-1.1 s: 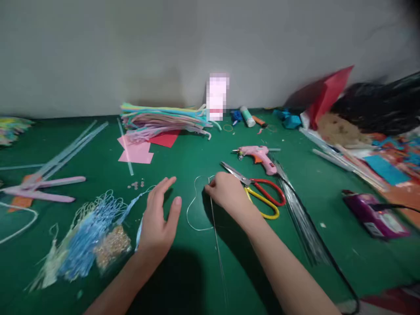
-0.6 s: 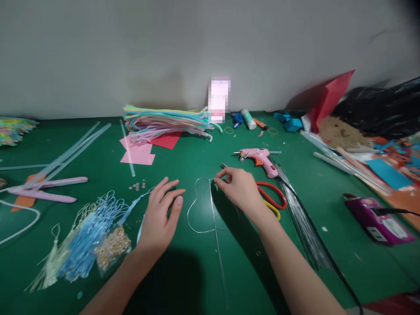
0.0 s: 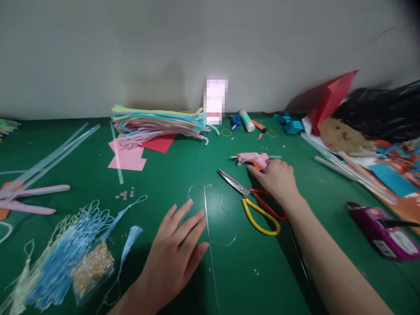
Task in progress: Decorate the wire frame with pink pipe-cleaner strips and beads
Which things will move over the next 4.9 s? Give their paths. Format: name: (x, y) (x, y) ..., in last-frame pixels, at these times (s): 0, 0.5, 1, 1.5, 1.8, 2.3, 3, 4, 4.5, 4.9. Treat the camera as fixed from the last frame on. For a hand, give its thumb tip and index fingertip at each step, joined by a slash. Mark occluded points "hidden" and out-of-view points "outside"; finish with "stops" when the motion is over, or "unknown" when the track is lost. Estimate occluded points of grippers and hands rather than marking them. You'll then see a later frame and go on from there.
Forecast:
pink hot glue gun: (259, 161) (243, 168) (235, 173) (234, 174) (234, 174) (234, 174) (235, 174) (235, 175) (236, 175) (239, 176)
left hand: (202, 243)/(208, 223) (211, 248)/(212, 216) (212, 248)/(211, 216) (211, 247)/(212, 217) (211, 247)/(212, 216) (210, 246)/(212, 216) (210, 244)/(211, 216) (210, 244)/(212, 217) (211, 243)/(212, 217) (208, 238)/(211, 216)
right hand: (251, 167)/(267, 166) (239, 177)/(251, 179) (236, 180)/(244, 186) (236, 181)/(243, 186) (237, 181)/(243, 187) (237, 181)/(243, 187) (237, 181)/(244, 186) (237, 181)/(243, 188) (238, 181)/(245, 188) (238, 182)/(247, 189)

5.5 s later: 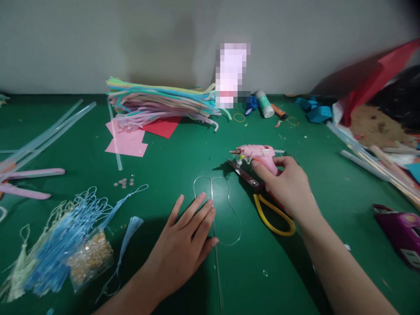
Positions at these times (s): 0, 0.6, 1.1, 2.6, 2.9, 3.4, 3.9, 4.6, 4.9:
left hand: (215, 237)/(219, 212) (205, 228)/(209, 205) (200, 220)/(200, 196) (200, 220)/(201, 193) (197, 245)/(208, 224) (205, 286)/(209, 255) (207, 276)/(216, 246) (210, 280)/(219, 249) (201, 285)/(212, 256)
right hand: (251, 162)/(267, 165) (242, 176)/(242, 176) (228, 185)/(227, 182) (226, 185)/(225, 177) (240, 201)/(233, 196) (245, 258)/(232, 250) (241, 258)/(228, 249) (242, 257)/(230, 250) (243, 262)/(230, 253)

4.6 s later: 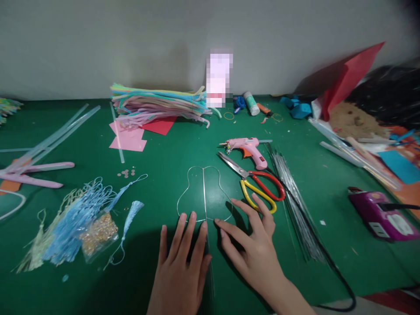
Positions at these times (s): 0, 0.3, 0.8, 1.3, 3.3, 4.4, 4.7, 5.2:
left hand: (201, 251)/(208, 225) (193, 254)/(202, 229) (198, 245)/(203, 223) (197, 242)/(204, 221) (198, 245)/(206, 221) (202, 247)/(207, 221) stops
right hand: (228, 229)/(218, 224) (228, 232)/(217, 225) (220, 235)/(211, 223) (220, 234)/(212, 222) (218, 234)/(208, 221) stops

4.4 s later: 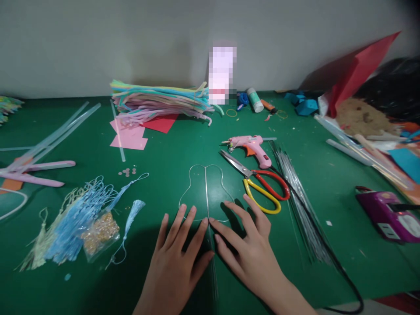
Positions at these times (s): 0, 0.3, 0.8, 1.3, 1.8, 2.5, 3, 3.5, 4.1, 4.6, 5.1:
left hand: (204, 247)/(209, 221) (204, 247)/(209, 221) (203, 247)/(209, 222) (184, 216)/(182, 184) (209, 209)/(207, 182) (207, 212)/(210, 185) (208, 213)/(210, 185) (127, 168)/(126, 164) (136, 158)/(136, 160) (138, 120)/(135, 111) (175, 109)/(179, 85)
right hand: (221, 234)/(210, 221) (221, 234)/(211, 221) (222, 234)/(211, 221) (237, 208)/(235, 188) (226, 175)/(222, 166) (226, 177)/(221, 168) (225, 177)/(221, 168) (225, 179)/(221, 170) (225, 178)/(221, 170) (226, 178)/(222, 169) (228, 177)/(223, 166)

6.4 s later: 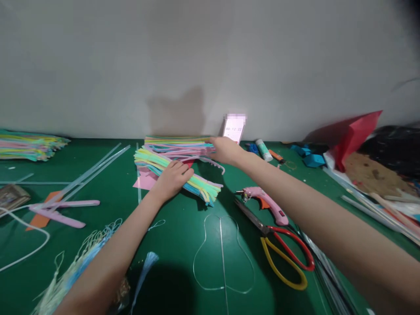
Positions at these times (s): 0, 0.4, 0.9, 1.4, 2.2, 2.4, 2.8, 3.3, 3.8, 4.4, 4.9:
multicolored pipe-cleaner bundle: (178, 174) (176, 174) (176, 174) (176, 168) (181, 138) stops
pink pipe-cleaner bunch: (184, 150) (184, 157) (184, 154) (184, 154) (182, 155) (182, 155) (185, 157) (188, 157) (188, 158) (189, 160) (191, 164)
left hand: (187, 173)/(191, 175) (188, 174)/(191, 175) (188, 174)/(191, 174) (183, 171)/(194, 164) (170, 161)/(174, 155) (164, 159)/(169, 155) (180, 162)/(181, 163) (185, 162)/(185, 165) (183, 162)/(185, 161) (181, 162)/(181, 163) (167, 174)/(174, 166)
right hand: (209, 155)/(207, 143) (201, 165)/(201, 158) (194, 181)/(200, 172) (202, 189)/(202, 174) (198, 153)/(195, 153) (200, 150)/(198, 151) (194, 158)/(195, 155) (196, 161)/(195, 157) (200, 160)/(198, 158) (199, 163)/(199, 161) (206, 163)/(209, 164)

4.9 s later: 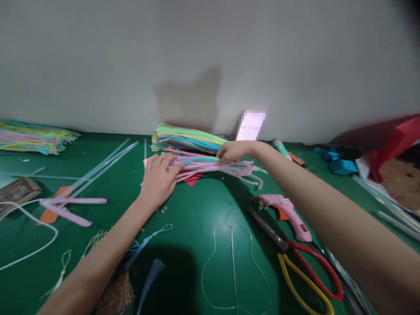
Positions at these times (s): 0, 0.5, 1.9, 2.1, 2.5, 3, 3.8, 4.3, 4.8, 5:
pink pipe-cleaner bunch: (201, 164) (202, 168) (201, 169) (201, 169) (201, 168) (196, 164) (193, 163) (193, 164) (193, 162) (194, 161)
left hand: (175, 174)/(184, 167) (201, 188)/(201, 169) (195, 176)/(195, 177) (195, 177)/(196, 176) (192, 175)/(194, 172) (194, 176)/(196, 175) (189, 175)/(179, 176) (186, 158)/(185, 156) (180, 153)/(180, 154) (179, 152)/(178, 155)
right hand: (218, 164)/(221, 166) (216, 170)/(219, 171) (211, 170)/(214, 170) (213, 166)/(215, 168) (210, 171)/(212, 168) (204, 169)/(200, 168) (206, 162)/(201, 159) (199, 159)/(196, 158) (201, 155)/(199, 156) (205, 151)/(205, 153)

